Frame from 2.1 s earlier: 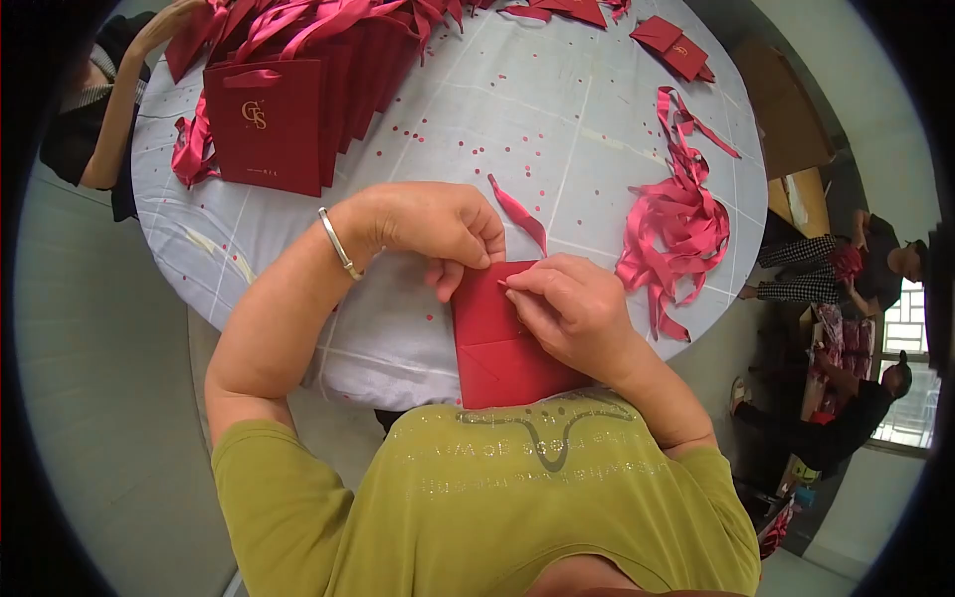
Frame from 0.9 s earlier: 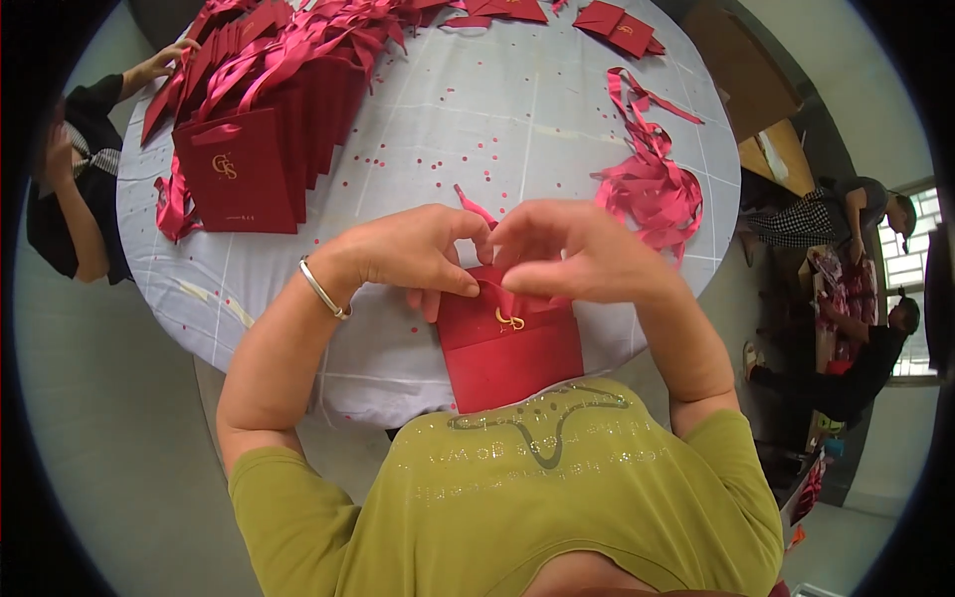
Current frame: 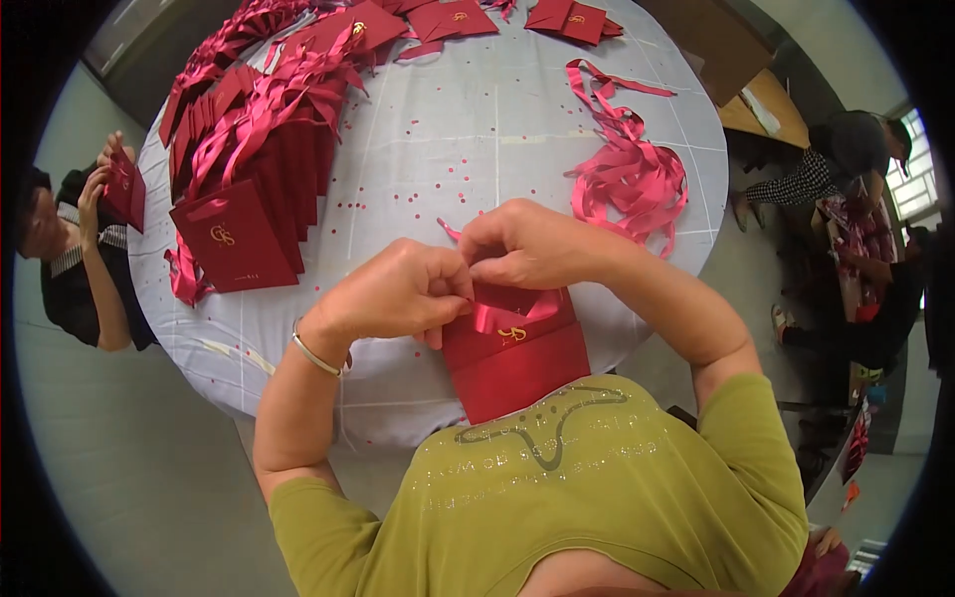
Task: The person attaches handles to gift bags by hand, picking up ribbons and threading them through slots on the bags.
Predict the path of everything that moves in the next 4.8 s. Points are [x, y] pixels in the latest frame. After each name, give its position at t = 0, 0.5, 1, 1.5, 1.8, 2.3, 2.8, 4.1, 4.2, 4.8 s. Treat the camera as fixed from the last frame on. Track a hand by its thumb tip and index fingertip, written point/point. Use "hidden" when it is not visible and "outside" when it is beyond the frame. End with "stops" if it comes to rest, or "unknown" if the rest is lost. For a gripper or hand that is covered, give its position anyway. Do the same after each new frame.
pink satin ribbon: [510, 316] [509, 325] [517, 311] [512, 308] [509, 275] [498, 281] [509, 278] [509, 300] [509, 300] [498, 287]
left hand: [456, 304]/[459, 306] [454, 313]/[455, 310] [452, 318]/[451, 310] [464, 329]/[461, 311] [457, 305]/[451, 296] [459, 303]/[461, 287] [472, 303]/[461, 287] [467, 304]/[480, 298] [466, 304]/[478, 299] [470, 306]/[466, 288]
right hand: [477, 276]/[467, 269] [467, 297]/[451, 287] [452, 237]/[452, 222] [449, 235]/[448, 225] [449, 229]/[449, 220] [444, 236]/[437, 227] [440, 238]/[434, 238] [438, 224]/[438, 220] [438, 223]/[438, 220] [461, 179]/[462, 175]

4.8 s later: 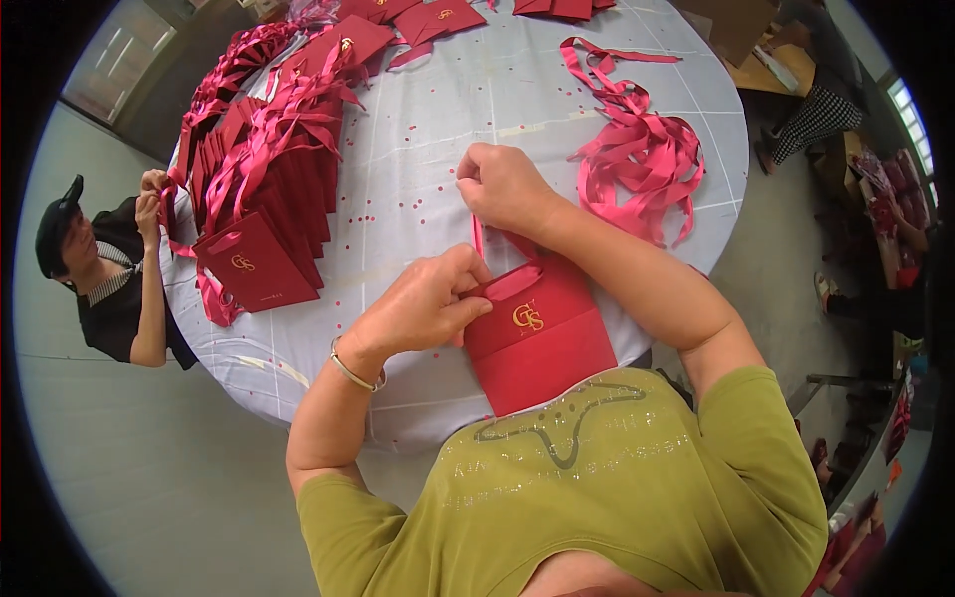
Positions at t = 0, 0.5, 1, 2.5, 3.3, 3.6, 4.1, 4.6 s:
right hand: [464, 179]/[466, 174] [474, 139]/[482, 141] [486, 239]/[498, 226] [508, 265]/[527, 255] [480, 214]/[500, 214] [474, 273]/[505, 264] [476, 282]/[497, 274] [477, 244]/[492, 237]

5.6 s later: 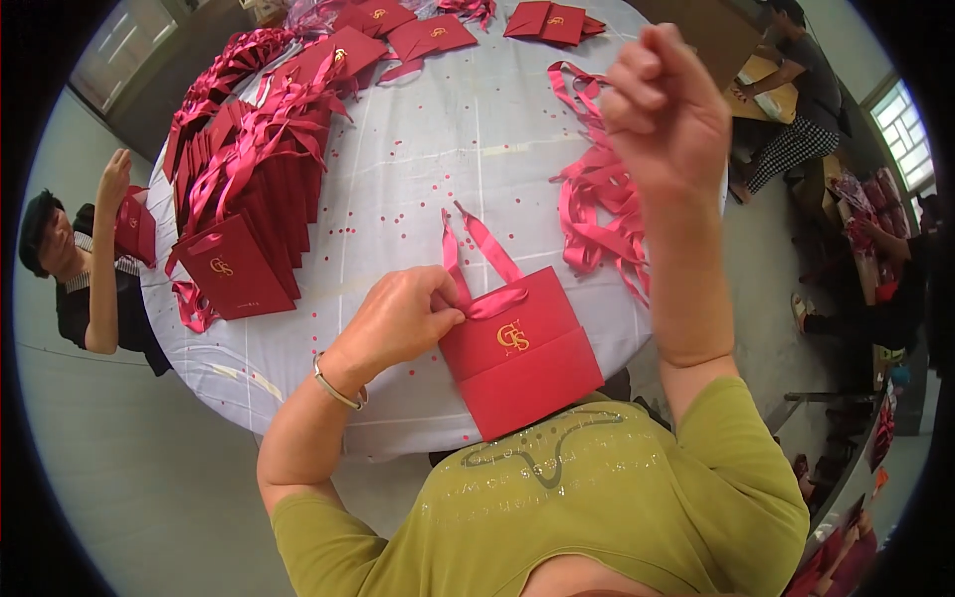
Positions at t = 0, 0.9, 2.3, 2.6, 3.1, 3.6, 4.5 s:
red gift bag with gold logo: [519, 352] [490, 338] [508, 298] [529, 228] [485, 249] [524, 16] [494, 306]
pink satin ribbon: [494, 298] [447, 278] [454, 254] [433, 218] [436, 187] [442, 43] [467, 206]
left hand: [455, 315]/[451, 303] [419, 305]/[414, 303] [427, 289]/[410, 267] [443, 278]/[437, 273] [403, 252]/[415, 267] [409, 261]/[419, 266] [403, 246]/[398, 247]
right hand: [665, 38]/[640, 40] [595, 369]/[600, 382] [582, 327]/[570, 329] [571, 196]/[565, 191] [515, 297]/[488, 273] [558, 26]/outside [574, 265]/[589, 238]

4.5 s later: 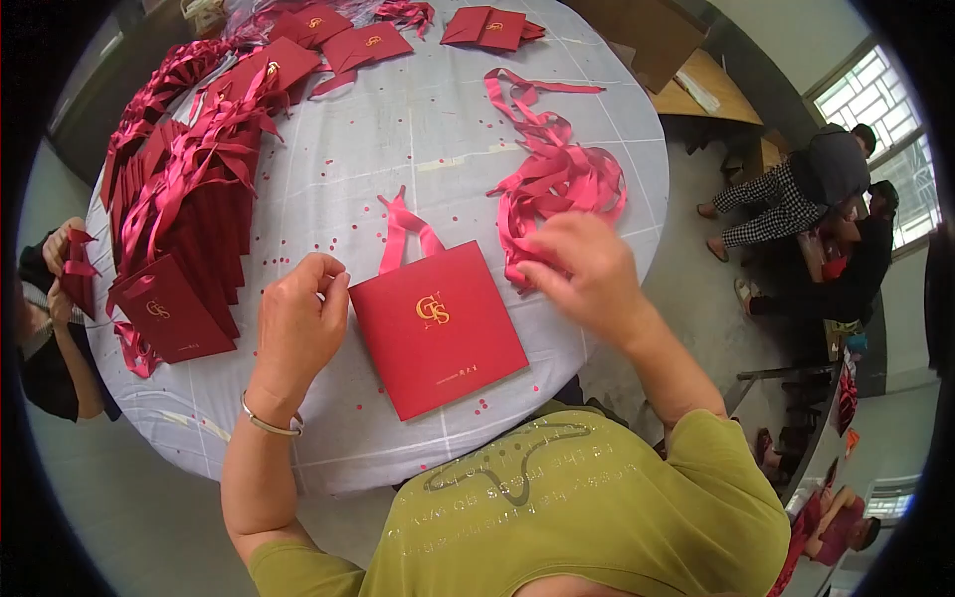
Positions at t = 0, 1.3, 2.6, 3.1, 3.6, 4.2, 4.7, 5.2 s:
red gift bag with gold logo: [437, 328] [437, 328] [443, 338] [448, 354] [452, 357] stops
pink satin ribbon: [404, 227] [404, 227] [405, 221] [399, 240] [402, 244] [402, 241] [390, 240] [398, 245]
pink satin ribbon: hidden [508, 238] [457, 306] [464, 289] [462, 296] hidden hidden [465, 306]
left hand: [340, 274]/[336, 275] [416, 351]/[408, 362] [426, 283]/[425, 256] [429, 296]/[424, 293] [433, 300]/[431, 298] [433, 297]/[429, 296] [425, 298]/[425, 286] [439, 314]/[436, 298]
right hand: [519, 283]/[534, 253] [600, 154]/[593, 145] [475, 310]/[470, 300] [476, 293]/[480, 285] [473, 299]/[480, 292] [473, 311]/[473, 303] [469, 309]/[472, 303] [488, 316]/[489, 311]

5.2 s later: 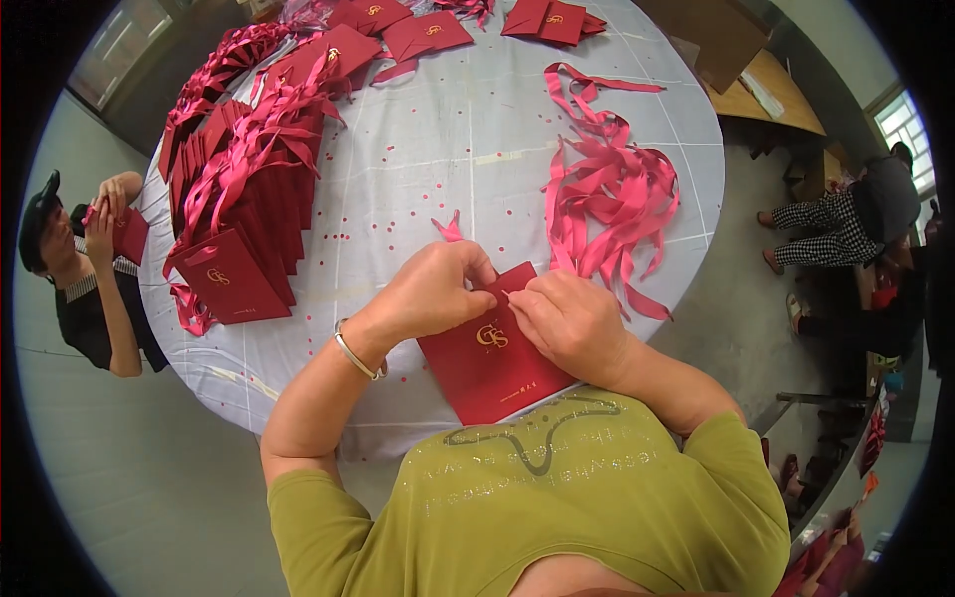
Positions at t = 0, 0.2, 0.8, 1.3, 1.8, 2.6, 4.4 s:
red gift bag with gold logo: [494, 346] [498, 345] [505, 351] [502, 347] [503, 349] [503, 352] [525, 354]
pink satin ribbon: [451, 231] [453, 232] [474, 246] [469, 242] [468, 241] [470, 243] [481, 248]
pink satin ribbon: [509, 294] [513, 302] [522, 311] [526, 307] [523, 299] hidden [559, 315]
left hand: [485, 299]/[483, 284] [488, 305]/[482, 287] [496, 309]/[496, 291] [492, 305]/[498, 297] [499, 302]/[499, 298] [500, 302]/[503, 301] [523, 309]/[505, 293]
right hand: [530, 306]/[531, 301] [531, 310]/[533, 299] [534, 313]/[535, 302] [540, 308]/[546, 299] [539, 302]/[545, 293] [529, 310]/[537, 306] [519, 291]/[539, 284]

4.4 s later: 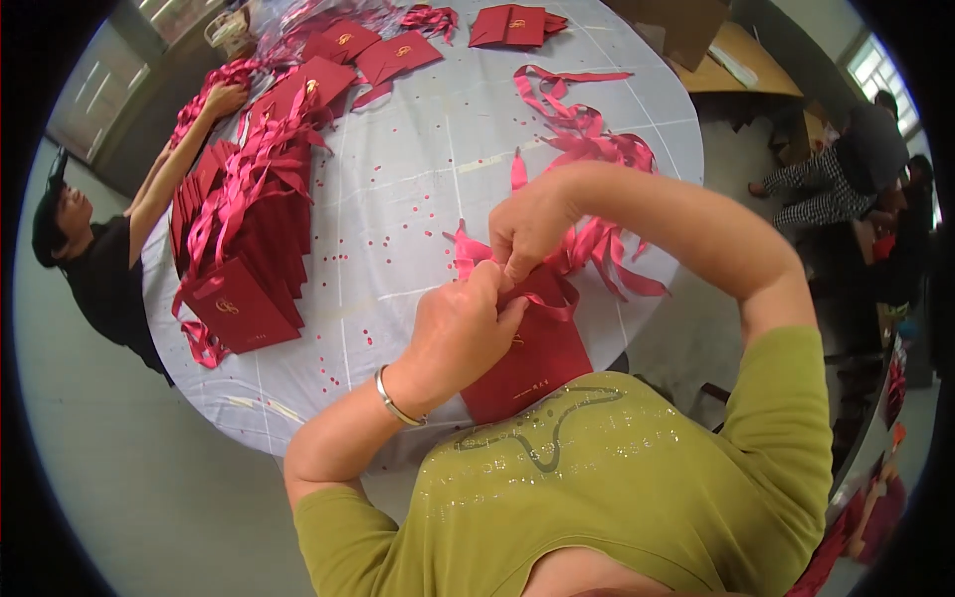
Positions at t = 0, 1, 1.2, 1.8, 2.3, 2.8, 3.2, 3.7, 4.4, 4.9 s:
pink satin ribbon: [554, 304] [528, 268] [527, 268] [526, 268] [518, 228] [502, 251] [463, 266] [512, 234] [510, 285] [549, 248]
left hand: [518, 304]/[497, 291] [520, 302]/[509, 287] [521, 301]/[508, 288] [518, 295]/[505, 286] [509, 294]/[504, 285] [506, 286]/[512, 286] [513, 292]/[518, 283] [514, 293]/[514, 294] [467, 316]/[476, 312] [456, 318]/[466, 315]
right hand: [512, 287]/[531, 278] [450, 219]/[460, 218] [445, 220]/[457, 216] [464, 219]/[471, 208] [522, 252]/[551, 256] [513, 252]/[509, 246] [491, 286]/[483, 271] [492, 214]/[487, 197] [533, 289]/[531, 279] [578, 162]/[546, 147]

